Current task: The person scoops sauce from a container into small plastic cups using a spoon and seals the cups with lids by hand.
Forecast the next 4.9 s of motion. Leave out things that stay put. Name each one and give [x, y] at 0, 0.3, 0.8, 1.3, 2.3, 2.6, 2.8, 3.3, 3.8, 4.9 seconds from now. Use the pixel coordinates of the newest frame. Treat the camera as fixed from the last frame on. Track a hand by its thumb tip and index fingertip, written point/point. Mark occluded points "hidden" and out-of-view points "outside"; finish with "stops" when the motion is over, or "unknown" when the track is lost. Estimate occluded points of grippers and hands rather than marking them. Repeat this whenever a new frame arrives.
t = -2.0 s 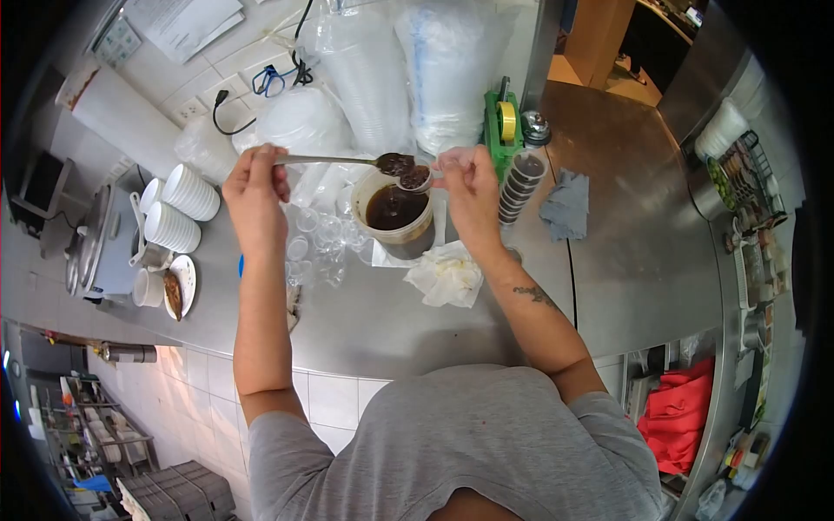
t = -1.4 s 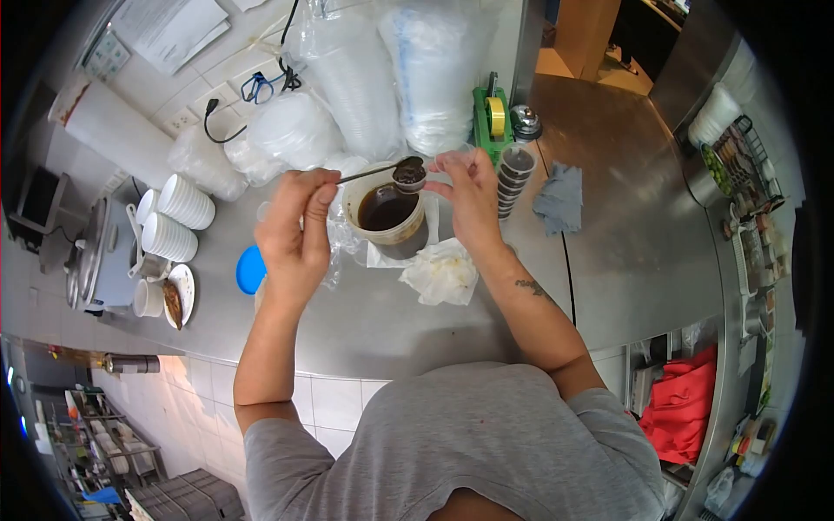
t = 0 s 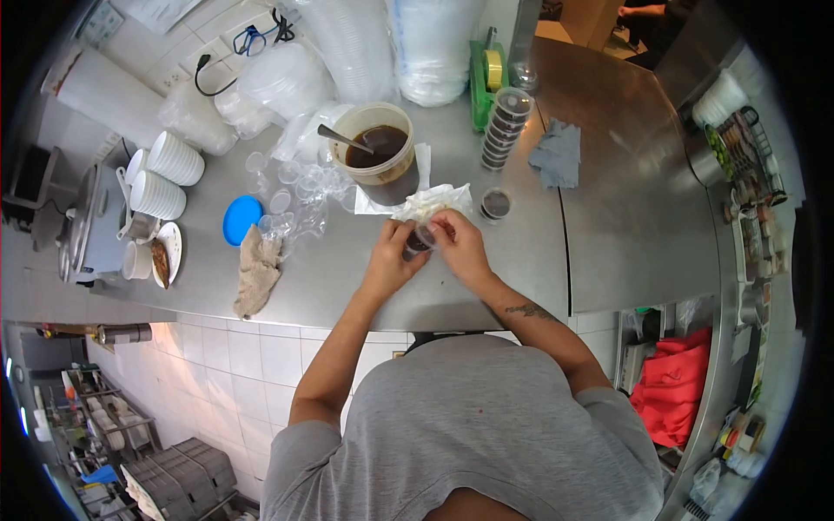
long metal spoon: [344, 139] [344, 139] [344, 139] [344, 139] [345, 139] [377, 134] [378, 133] [332, 144] [315, 137] [340, 111]
small clear cup with hinged lid: [418, 241] [418, 233] [408, 235] [491, 207] [483, 181] [479, 168] stops
small clear cup with hinged lid: hidden hidden hidden [303, 182] [447, 202] [446, 215] [427, 177] [466, 148] [414, 87] [377, 115]
left hand: [425, 253]/[416, 222] [420, 245]/[404, 232] [417, 238]/[400, 229] [312, 189]/[312, 182] [319, 135]/[303, 126] [374, 120]/[373, 118] [363, 118]/[367, 114] [292, 112]/[302, 123] [253, 122]/[261, 129] [296, 110]/[293, 105]
right hand: [434, 224]/[435, 221] [430, 229]/[429, 224] [425, 236]/[424, 228] [510, 193]/[510, 191] [456, 201]/[461, 189] [440, 220]/[445, 200] [452, 205]/[460, 195] [464, 160]/[477, 163] [437, 92]/[449, 96] [412, 83]/[404, 94]

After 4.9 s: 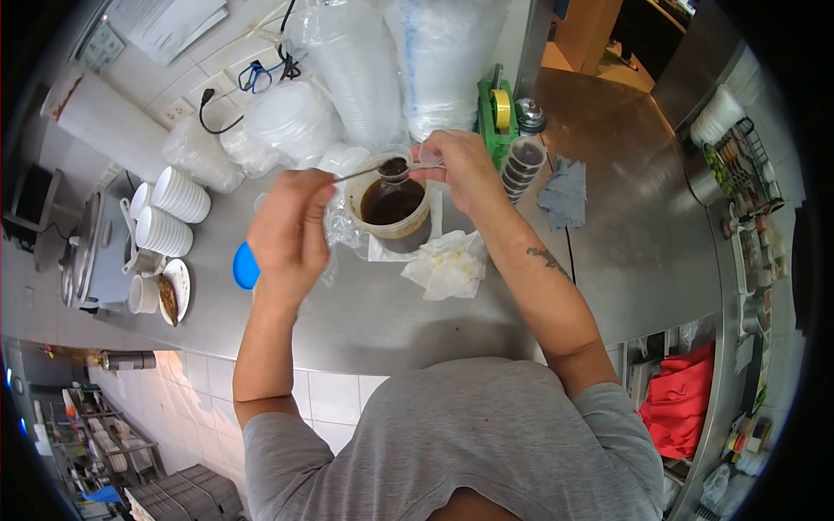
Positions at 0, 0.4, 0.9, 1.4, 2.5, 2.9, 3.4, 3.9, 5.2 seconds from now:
long metal spoon: [361, 173] [355, 193] [336, 206] [318, 175] [340, 192] [347, 207] [329, 151] [338, 165] [359, 199]
small clear cup with hinged lid: [395, 172] [423, 151] [426, 151] [414, 167] [429, 171] [436, 169] [408, 173] [409, 179] [446, 292]
left hand: [322, 182]/[319, 177] [317, 193]/[323, 193] [279, 191]/[288, 200] [246, 171]/[257, 177] [275, 186]/[288, 189] [290, 189]/[299, 198] [251, 137]/[266, 142] [255, 163]/[268, 165] [430, 284]/[427, 284]
right hand: [430, 138]/[422, 150] [460, 134]/[450, 141] [458, 137]/[447, 140] [445, 148]/[438, 154] [476, 162]/[465, 165] [477, 161]/[467, 164] [444, 157]/[437, 161] [454, 163]/[444, 167] [470, 288]/[463, 289]

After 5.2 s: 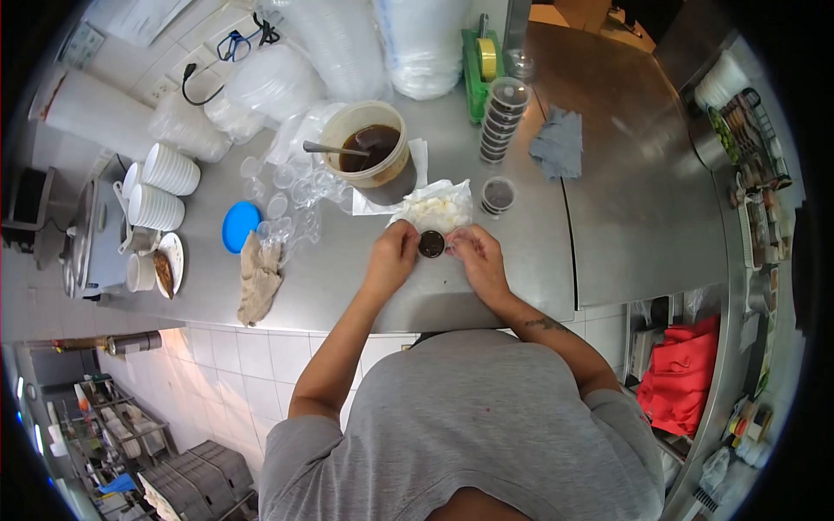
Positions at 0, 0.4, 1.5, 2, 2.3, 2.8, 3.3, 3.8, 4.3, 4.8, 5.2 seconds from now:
long metal spoon: [335, 150] [335, 150] [335, 150] [335, 150] [335, 150] [335, 150] [335, 150] [368, 135] [319, 142] [306, 140] [320, 105]
small clear cup with hinged lid: [431, 244] [435, 247] [428, 243] [487, 206] [500, 192] [489, 181] stops
small clear cup with hinged lid: hidden hidden hidden [264, 174] [258, 174] [416, 230] [419, 207] [428, 185] [412, 179] [411, 119] [367, 123]
left hand: [415, 235]/[412, 236] [427, 262]/[429, 231] [435, 243]/[418, 235] [276, 192]/[279, 185] [268, 187]/[269, 182] [401, 258]/[401, 248] [325, 174]/[306, 165] [349, 122]/[352, 118] [289, 118]/[300, 126] [249, 127]/[259, 131] [279, 98]/[285, 96]
right hand: [456, 239]/[449, 240] [465, 234]/[461, 244] [441, 240]/[441, 233] [501, 192]/[499, 190] [516, 177]/[517, 174] [426, 202]/[409, 201] [426, 211]/[421, 207] [436, 180]/[453, 190] [437, 145]/[435, 150] [424, 90]/[434, 94] [393, 86]/[400, 95]

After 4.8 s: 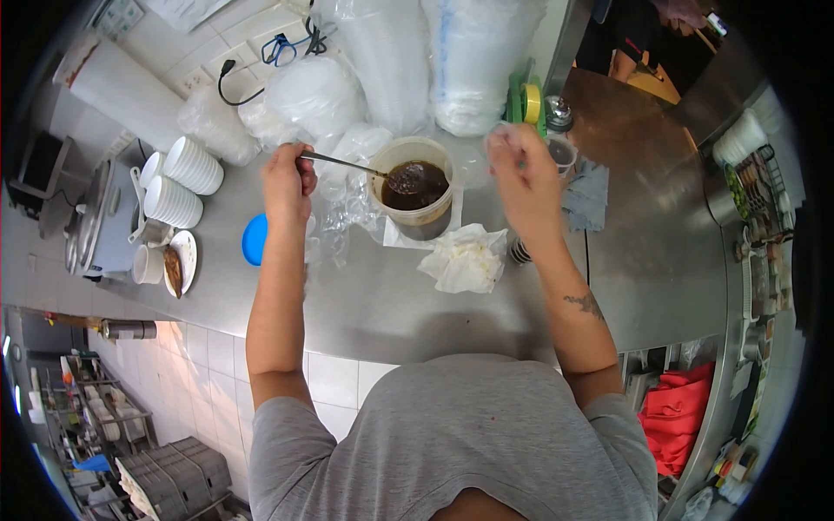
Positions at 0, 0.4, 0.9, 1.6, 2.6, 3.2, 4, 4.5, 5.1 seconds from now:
long metal spoon: [352, 165] [389, 142] [396, 147] [388, 187] [375, 124] [365, 123] [368, 173] [364, 167] [410, 174]
small clear cup with hinged lid: [473, 169] [422, 162] [436, 157] [453, 152] [441, 157] [442, 158] [480, 192] [483, 192] [462, 189]
left hand: [296, 143]/[307, 149] [356, 130]/[359, 127] [356, 154]/[360, 145] [358, 167]/[367, 172] [312, 95]/[328, 103] [283, 113]/[297, 115] [327, 158]/[336, 164] [302, 159]/[313, 159] [350, 166]/[360, 161]
right hand: [490, 143]/[497, 149] [453, 129]/[457, 139] [478, 127]/[478, 140] [493, 128]/[491, 138] [481, 129]/[480, 140] [495, 134]/[490, 146] [532, 178]/[527, 189] [534, 177]/[529, 188] [515, 168]/[512, 182]

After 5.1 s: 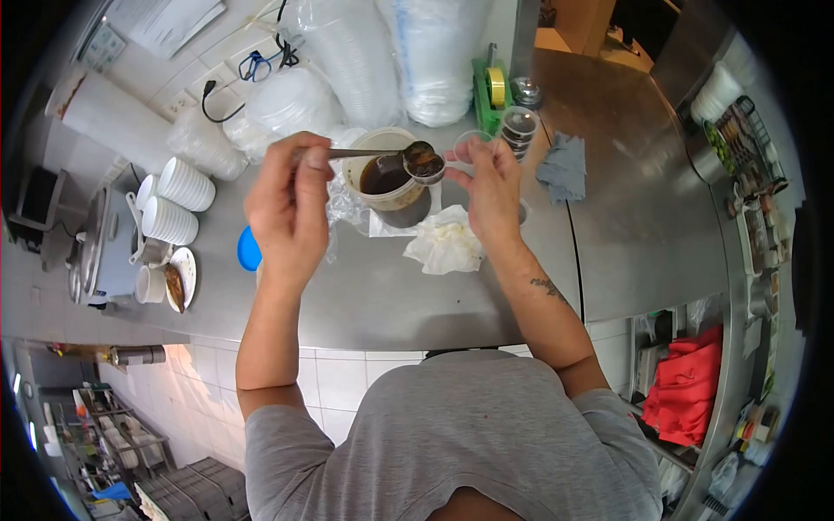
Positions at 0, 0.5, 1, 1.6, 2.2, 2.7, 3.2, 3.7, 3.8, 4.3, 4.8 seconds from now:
long metal spoon: [369, 152] [342, 163] [359, 181] stops
small clear cup with hinged lid: [426, 165] [440, 209] [451, 257] [449, 260] [442, 259] [440, 259] [435, 261] [520, 209] stops
small clear cup with hinged lid: hidden hidden hidden hidden hidden [287, 251] [287, 251] [285, 237] [293, 238] [302, 241] [368, 251]
left hand: [309, 147]/[319, 144] [278, 174]/[288, 172] [407, 258]/[402, 242] [431, 248]/[427, 245] [442, 276]/[440, 245] [439, 268]/[425, 253] [438, 267]/[425, 258] [286, 243]/[281, 234] [296, 246]/[290, 238] [304, 250]/[300, 240] [360, 260]/[365, 251]
right hand: [474, 139]/[473, 152] [491, 190]/[487, 202] [485, 243]/[485, 252] [482, 244]/[482, 253] [470, 246]/[468, 252] [449, 252]/[450, 250] [446, 256]/[446, 252] [534, 196]/[535, 195] [532, 196]/[532, 195] [534, 205]/[533, 202] [378, 244]/[377, 236]

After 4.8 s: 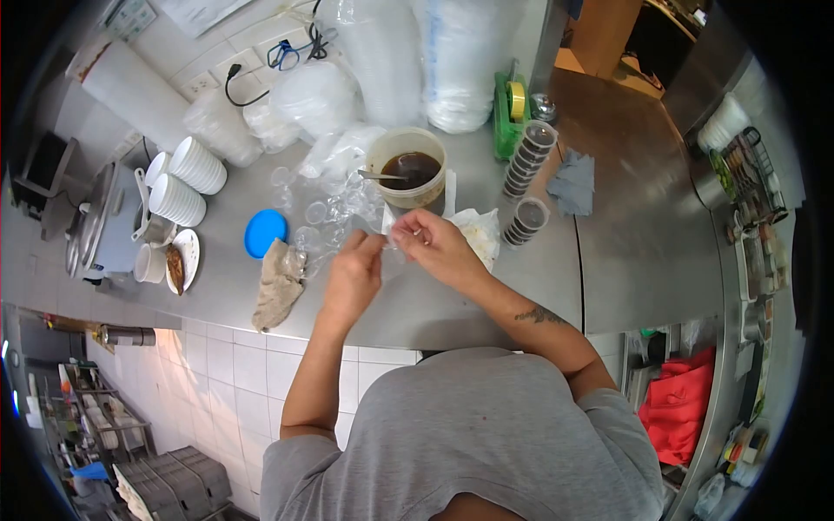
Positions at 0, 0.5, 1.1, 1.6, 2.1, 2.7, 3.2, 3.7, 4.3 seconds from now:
long metal spoon: [383, 176] [379, 176] [411, 160] [368, 165] [348, 139] [393, 143] [379, 167] [348, 140] [389, 141]
small clear cup with hinged lid: [390, 242] [432, 237] [469, 196] [470, 150] [411, 139] [429, 137] [450, 133] [449, 135] [434, 142]
left hand: [376, 252]/[383, 244] [375, 176]/[356, 175] [405, 155]/[404, 151] [320, 145]/[330, 151] [285, 123]/[297, 126] [353, 147]/[356, 141] [345, 154]/[356, 160] [284, 136]/[294, 138] [340, 143]/[345, 140]
right hand: [398, 237]/[395, 230] [444, 223]/[452, 229] [489, 182]/[488, 185] [492, 139]/[496, 144] [427, 122]/[434, 126] [463, 121]/[459, 132] [479, 128]/[477, 132] [479, 127]/[474, 132] [470, 130]/[463, 137]

